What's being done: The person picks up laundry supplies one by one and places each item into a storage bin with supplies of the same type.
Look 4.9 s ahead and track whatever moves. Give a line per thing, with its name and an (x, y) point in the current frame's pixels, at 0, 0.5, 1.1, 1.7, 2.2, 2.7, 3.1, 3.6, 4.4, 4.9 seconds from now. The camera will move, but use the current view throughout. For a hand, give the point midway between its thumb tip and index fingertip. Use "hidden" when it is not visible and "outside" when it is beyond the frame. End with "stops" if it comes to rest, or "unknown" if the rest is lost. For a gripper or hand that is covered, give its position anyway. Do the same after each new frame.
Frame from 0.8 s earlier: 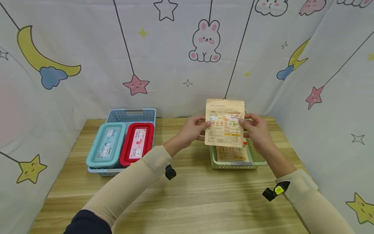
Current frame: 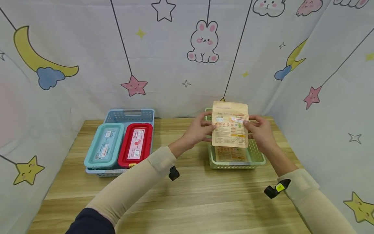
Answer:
pale orange laundry supply pouch: (230, 125) (233, 127) (234, 132) (235, 137) (235, 140) (234, 142) (234, 144) (232, 146) stops
left hand: (211, 119) (214, 123) (216, 124) (218, 128) (219, 131) (223, 137) stops
right hand: (240, 120) (242, 122) (243, 126) (244, 129) (244, 132) (241, 136) (239, 138) (237, 142) (235, 151) (235, 152)

